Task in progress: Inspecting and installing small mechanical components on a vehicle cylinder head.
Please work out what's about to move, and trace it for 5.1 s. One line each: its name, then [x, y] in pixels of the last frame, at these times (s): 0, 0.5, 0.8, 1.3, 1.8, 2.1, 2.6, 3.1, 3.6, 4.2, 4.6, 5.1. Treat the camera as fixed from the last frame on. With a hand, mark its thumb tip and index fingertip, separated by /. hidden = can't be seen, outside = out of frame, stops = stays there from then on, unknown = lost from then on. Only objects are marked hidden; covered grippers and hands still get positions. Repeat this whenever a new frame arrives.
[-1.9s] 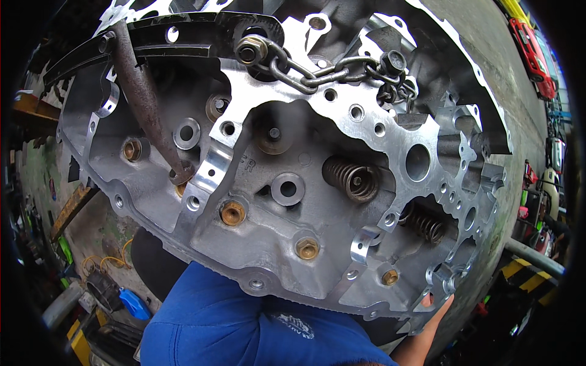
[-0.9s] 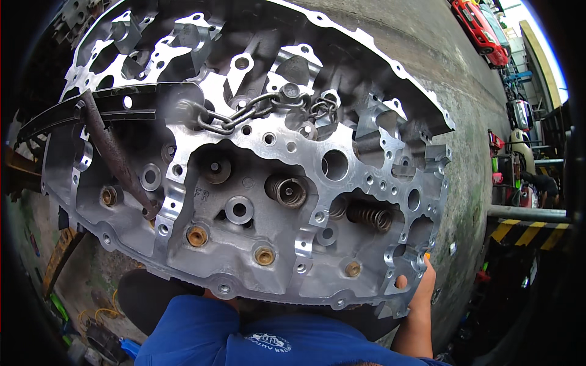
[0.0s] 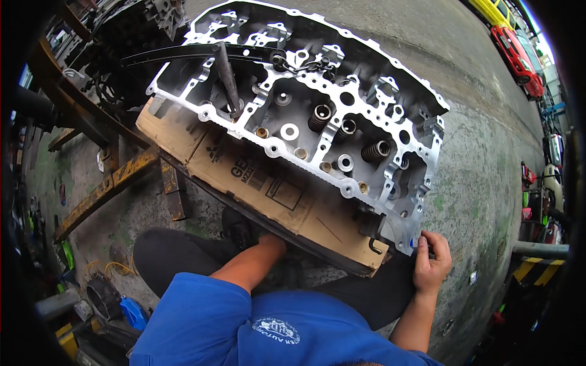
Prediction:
silver pen-style magnetic pickup tool: [419, 245] [356, 305] [400, 281] [299, 106] [310, 95] [315, 72] [357, 205] [429, 262] [409, 229] hidden hidden hidden
tiny metal valve keeper: hidden hidden [313, 253] [287, 168] [269, 110] [251, 104] [254, 156] [257, 196] [260, 224] [319, 274] [311, 266] [313, 265]
left hand: [282, 249]/[282, 239] [320, 304]/[327, 297] [305, 231]/[326, 188] [175, 116]/[176, 105] [191, 113]/[184, 102] [255, 121]/[247, 93] [129, 106]/[151, 74] [190, 145]/[197, 123] [244, 229]/[260, 212] [311, 274]/[310, 258] [303, 268]/[302, 255] [309, 272]/[312, 260]
right hand: [424, 242]/[426, 236] [357, 307]/[363, 295] [418, 300]/[432, 274] [280, 111]/[301, 107] [292, 99]/[305, 91] [356, 38]/[340, 44] [490, 306]/[444, 225] [429, 266]/[434, 266] [404, 226]/[411, 214] [323, 282]/[327, 271] [315, 272]/[311, 262] [319, 265]/[312, 257]

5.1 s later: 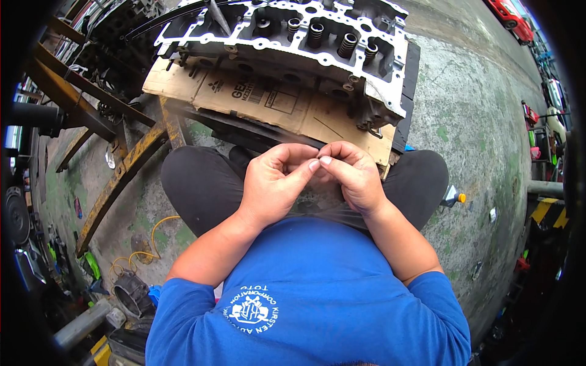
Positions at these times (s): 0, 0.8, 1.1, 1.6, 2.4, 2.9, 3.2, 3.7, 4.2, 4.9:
tiny metal valve keeper: [319, 159] [311, 161] [302, 157] [280, 21] stops
left hand: [316, 164]/[316, 154] [302, 164]/[305, 160] [290, 153]/[290, 151] [264, 124]/[262, 121] [272, 128]/[270, 125] [273, 131]/[272, 127] stops
right hand: [324, 159]/[317, 155] [317, 164]/[312, 164] [313, 154]/[309, 154] [283, 20]/[289, 16] [286, 20]/[292, 15] [289, 19]/[288, 16] stops

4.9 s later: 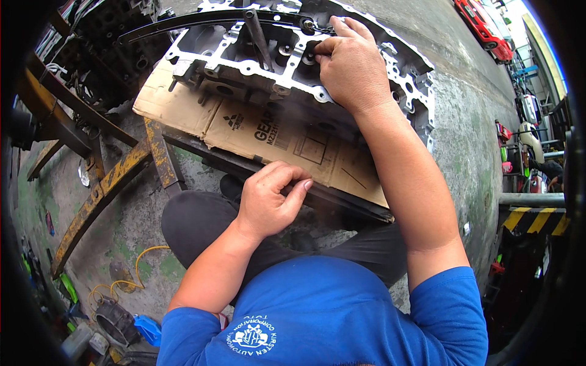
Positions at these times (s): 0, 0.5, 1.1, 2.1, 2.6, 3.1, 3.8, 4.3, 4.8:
valve spring compressor lever with chain: [250, 16] [250, 16] [250, 14] outside [305, 17] [302, 27] [298, 33] [298, 30] [288, 29]
left hand: [306, 182]/[306, 178] [231, 142]/[234, 135] [154, 27]/[142, 23] outside [197, 56]/[194, 63] [199, 93]/[202, 89] [207, 110]/[213, 102] [207, 121]/[212, 107] [201, 125]/[210, 110]
right hand: [324, 56]/[320, 47] [383, 24]/[382, 8] [389, 74]/[385, 62] [315, 45]/[314, 30] [317, 53]/[314, 39] [318, 53]/[314, 38] [316, 56]/[312, 42] [342, 41]/[333, 25] [322, 34]/[325, 23]

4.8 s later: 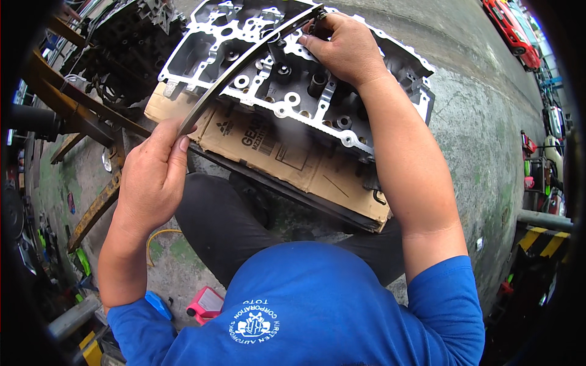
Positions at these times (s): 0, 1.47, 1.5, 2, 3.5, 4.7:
left hand: [179, 139]/[188, 125] [190, 126]/[196, 119] [190, 126]/[196, 119] [184, 119]/[193, 116] [181, 121]/[189, 117] [180, 124]/[186, 122]
right hand: [304, 41]/[310, 29] [310, 38]/[315, 27] [307, 37]/[312, 27] [305, 29]/[308, 28] [330, 52]/[330, 45] [321, 55]/[341, 58]

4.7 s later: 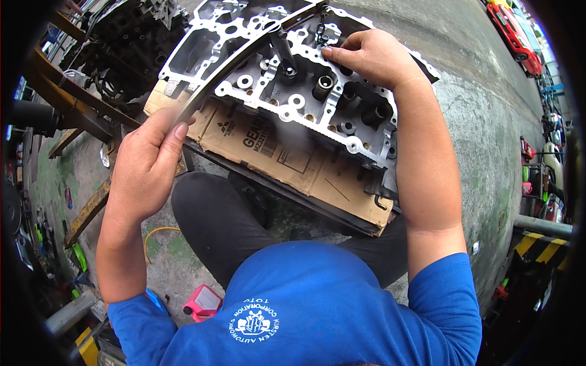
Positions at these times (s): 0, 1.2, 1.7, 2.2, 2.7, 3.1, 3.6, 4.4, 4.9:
valve spring compressor lever with chain: [261, 38] [261, 38] [265, 43] [259, 41] [257, 32] outside [256, 29] [224, 46] [231, 51]
left hand: [181, 125]/[187, 122] [180, 127]/[187, 123] [177, 137]/[184, 134] [176, 132]/[183, 128] [140, 118]/[146, 117] [99, 16]/[101, 19] [145, 61]/[150, 51] [151, 111]/[152, 102] [153, 113]/[153, 103]
right hand: [327, 57]/[347, 60] [343, 48]/[339, 40] [358, 47]/[345, 40] [332, 58]/[331, 61] [335, 59]/[338, 55] [342, 49]/[337, 41] [340, 55]/[338, 49] [357, 77]/[326, 66] [347, 70]/[333, 70]

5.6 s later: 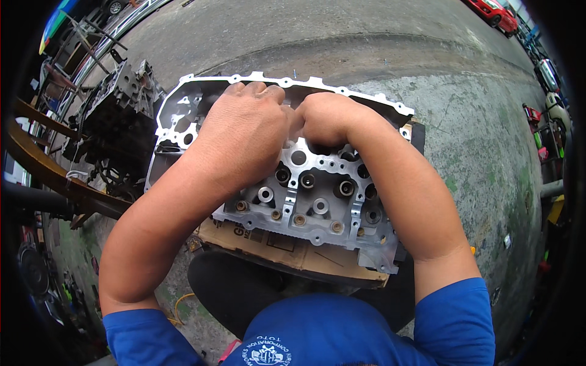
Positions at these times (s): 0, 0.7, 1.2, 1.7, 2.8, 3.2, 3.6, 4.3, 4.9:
valve spring compressor lever with chain: [180, 148] [180, 148] [180, 148] [180, 148] [200, 161] [185, 153] [187, 148] [192, 181] [207, 174]
left hand: [281, 132]/[281, 119] [273, 132]/[272, 122] [273, 131]/[267, 123] [273, 127]/[268, 120] [185, 208]/[168, 180] [147, 194]/[146, 186] [134, 178]/[128, 189] [143, 234]/[148, 231] [168, 234]/[172, 231]
right hand: [308, 139]/[297, 136] [304, 139]/[300, 141] [308, 133]/[300, 132] [287, 141]/[291, 129] [295, 163]/[307, 150] [287, 99]/[292, 96] [248, 168]/[248, 132] [255, 154]/[252, 136] [261, 151]/[256, 134]

